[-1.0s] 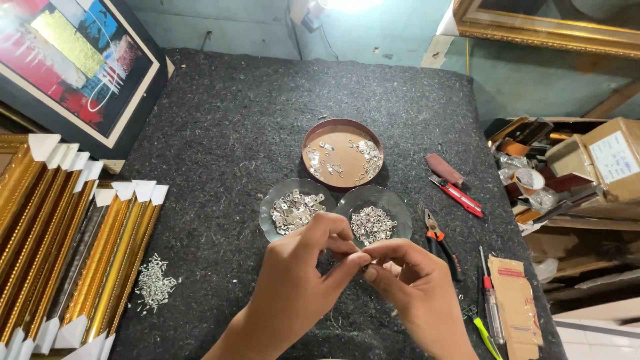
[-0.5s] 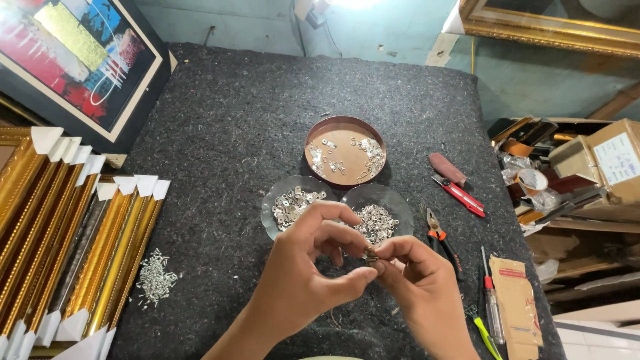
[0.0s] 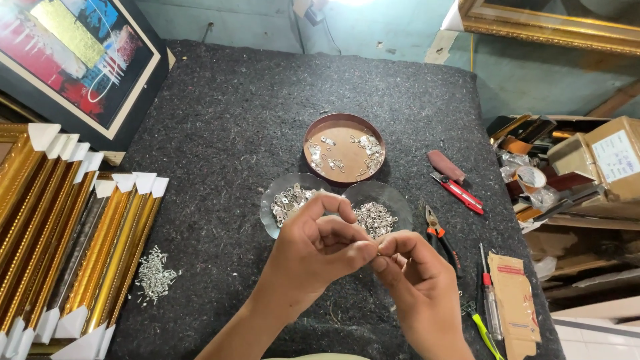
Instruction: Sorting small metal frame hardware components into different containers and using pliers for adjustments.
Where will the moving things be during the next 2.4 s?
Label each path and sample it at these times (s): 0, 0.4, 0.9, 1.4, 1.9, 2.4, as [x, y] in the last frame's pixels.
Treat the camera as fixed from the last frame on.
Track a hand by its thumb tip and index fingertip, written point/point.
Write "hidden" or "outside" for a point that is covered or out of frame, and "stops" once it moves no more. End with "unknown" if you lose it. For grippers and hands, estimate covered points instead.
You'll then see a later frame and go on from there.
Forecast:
small metal frame hanger: [378, 252] [381, 241] [382, 244] [380, 247] [378, 231] [375, 235]
left hand: [370, 249]/[353, 224] [373, 243]/[375, 237] [376, 241]/[377, 240] [380, 253]/[380, 250] [381, 237]/[369, 229] [374, 243]/[374, 231]
right hand: [375, 259]/[380, 259] [382, 249]/[386, 246] [388, 233]/[379, 255] [387, 232]/[376, 243] [390, 228]/[380, 226] [386, 234]/[378, 232]

